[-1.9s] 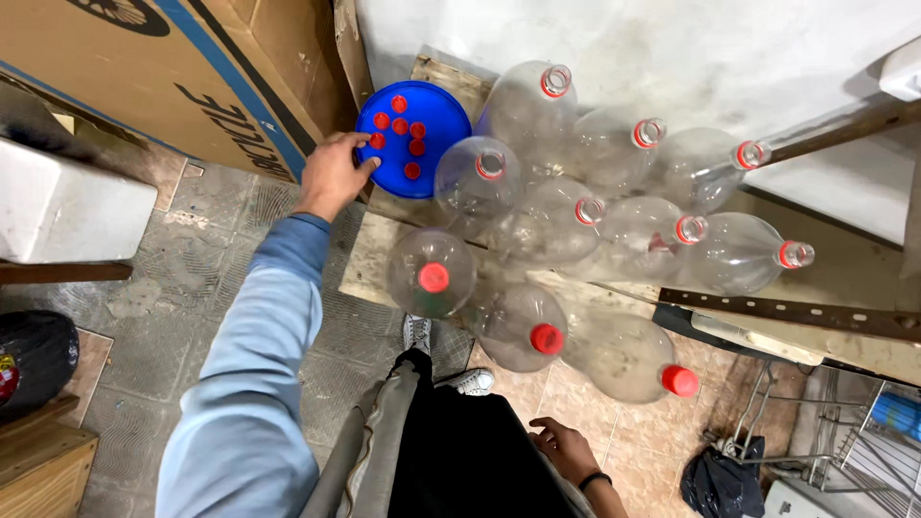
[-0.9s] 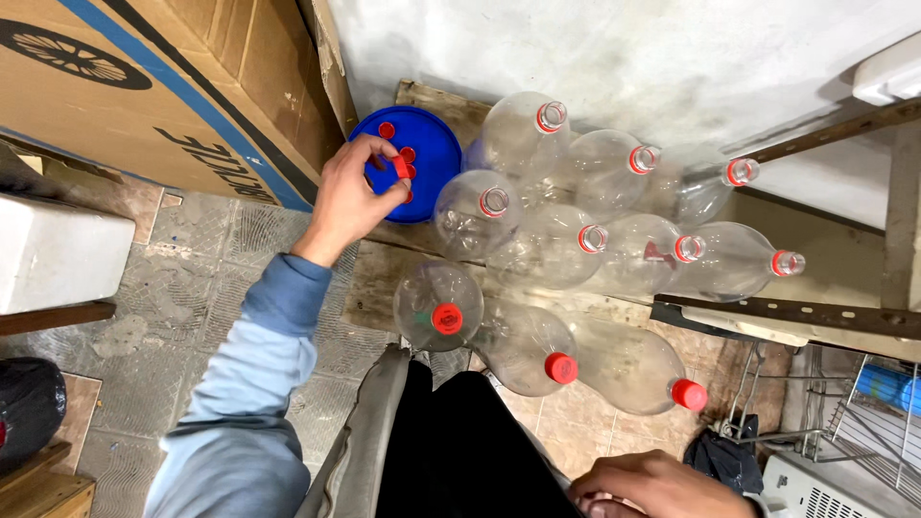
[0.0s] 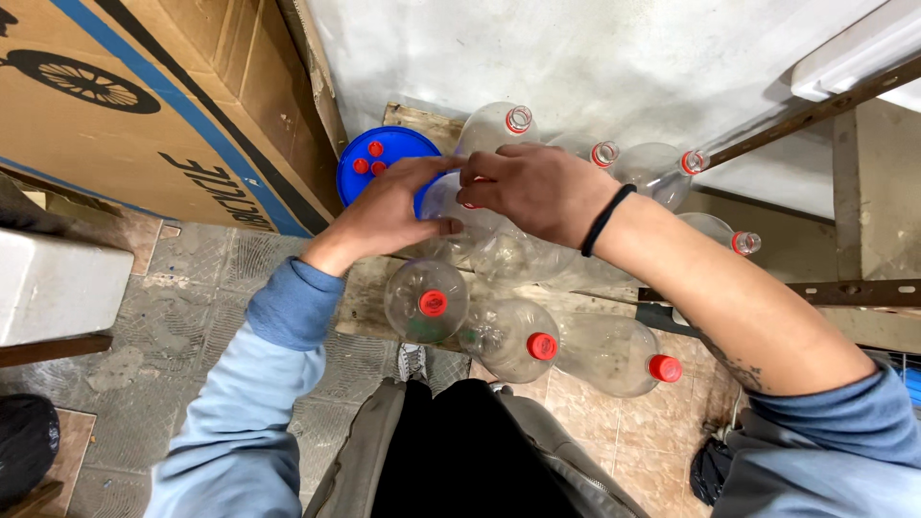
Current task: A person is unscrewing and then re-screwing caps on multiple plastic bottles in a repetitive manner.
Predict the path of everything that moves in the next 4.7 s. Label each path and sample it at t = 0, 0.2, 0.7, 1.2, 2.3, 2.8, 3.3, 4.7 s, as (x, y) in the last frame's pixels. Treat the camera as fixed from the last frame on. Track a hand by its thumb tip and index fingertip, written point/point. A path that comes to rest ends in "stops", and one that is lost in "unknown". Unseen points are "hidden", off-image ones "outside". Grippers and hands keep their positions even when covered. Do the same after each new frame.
red bottle cap: (397, 205) (397, 205) (397, 205) (397, 205) (397, 205) (397, 205) (394, 209) (561, 230)
left hand: (463, 223)/(461, 162) (467, 228)/(467, 176) (471, 223)/(476, 179) (471, 225)/(476, 180) (466, 225)/(471, 175) (394, 195)/(393, 176) (401, 219)/(393, 201) (528, 249)/(528, 211)
right hand: (488, 190)/(481, 195) (482, 194)/(478, 198) (465, 176)/(502, 178) (465, 203)/(500, 177) (464, 209)/(487, 184) (534, 235)/(531, 185) (587, 295)/(588, 264) (579, 217)/(566, 222)

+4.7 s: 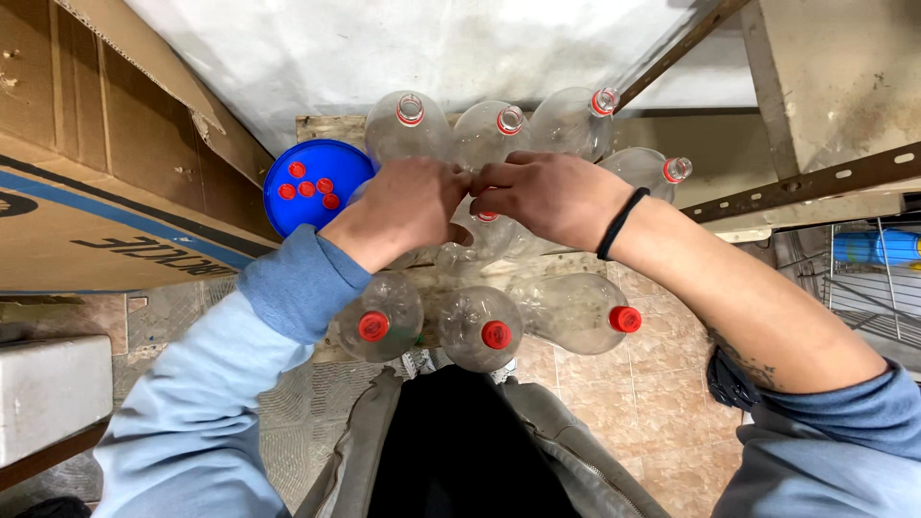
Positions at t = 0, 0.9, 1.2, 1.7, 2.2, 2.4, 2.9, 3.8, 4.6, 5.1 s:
red bottle cap: (331, 201) (331, 201) (331, 201) (331, 201) (331, 201) (331, 201) (331, 201) (327, 185) (603, 170) (574, 190)
left hand: (466, 239)/(455, 200) (467, 238)/(456, 205) (468, 242)/(458, 205) (465, 242)/(452, 205) (459, 239)/(445, 208) (463, 238)/(444, 207) (316, 161)/(310, 144) (337, 192)/(332, 179) (616, 188)/(595, 122) (549, 219)/(539, 189)
right hand: (500, 197)/(489, 205) (493, 216)/(499, 196) (479, 234)/(499, 182) (490, 228)/(497, 195) (471, 221)/(494, 195) (481, 225)/(503, 192) (542, 258)/(536, 209) (512, 244)/(510, 216) (612, 170)/(585, 154) (587, 180)/(576, 183)

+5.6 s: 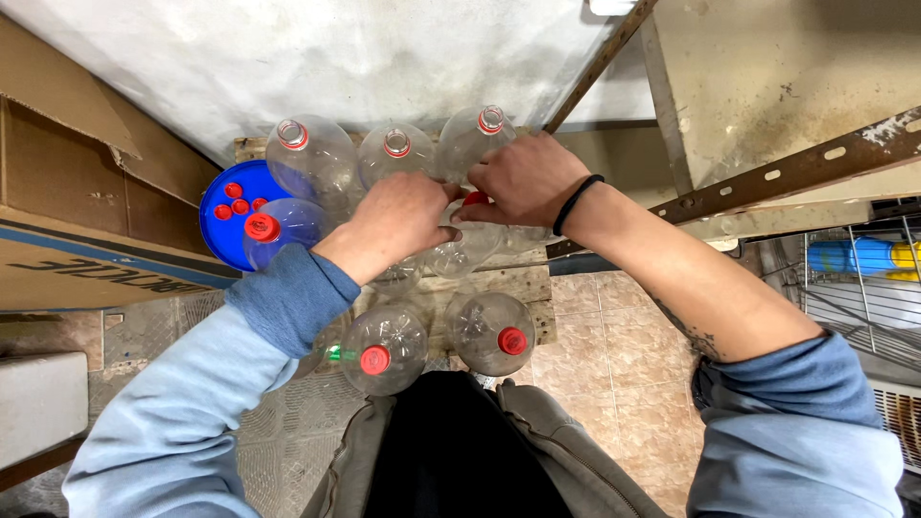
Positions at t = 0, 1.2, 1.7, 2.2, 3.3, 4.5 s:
red bottle cap: (223, 211) (223, 211) (223, 211) (223, 211) (222, 218) (392, 186)
left hand: (451, 232)/(445, 211) (450, 237)/(441, 211) (451, 237)/(434, 214) (452, 245)/(437, 202) (235, 232)/(218, 205) (398, 211)/(388, 166)
right hand: (463, 215)/(494, 194) (473, 226)/(486, 188) (463, 221)/(487, 190) (472, 227)/(476, 183) (537, 240)/(539, 231) (407, 198)/(384, 162)

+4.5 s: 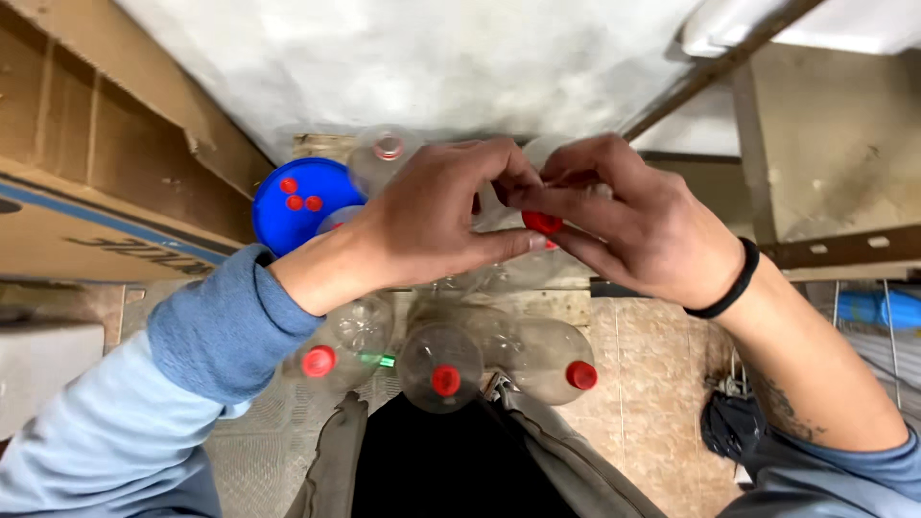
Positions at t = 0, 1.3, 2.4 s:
red bottle cap: (541, 220) (629, 217) (630, 224)
left hand: (539, 244)/(532, 197) (611, 252)/(612, 216) (609, 250)/(615, 214)
right hand: (547, 231)/(532, 194) (630, 229)/(658, 214) (645, 236)/(660, 215)

